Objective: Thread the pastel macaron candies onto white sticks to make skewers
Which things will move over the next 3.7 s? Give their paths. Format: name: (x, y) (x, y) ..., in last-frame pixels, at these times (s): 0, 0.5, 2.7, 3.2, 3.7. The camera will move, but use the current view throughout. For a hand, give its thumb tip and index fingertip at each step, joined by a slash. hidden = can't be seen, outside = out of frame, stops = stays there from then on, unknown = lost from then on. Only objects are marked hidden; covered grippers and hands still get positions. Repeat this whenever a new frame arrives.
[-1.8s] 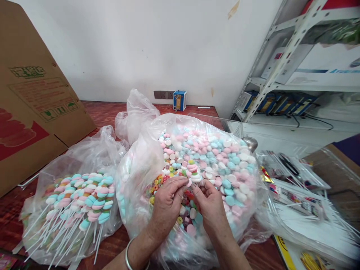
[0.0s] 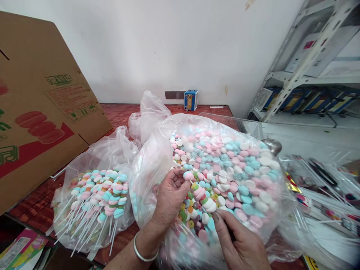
macaron candy skewer on a white stick: (205, 200) (204, 200) (191, 207) (132, 192) (104, 185)
left hand: (193, 180)/(186, 174) (192, 181)/(185, 176) (186, 182)/(197, 178) unknown
right hand: (214, 217)/(208, 220) (213, 218)/(209, 227) unknown

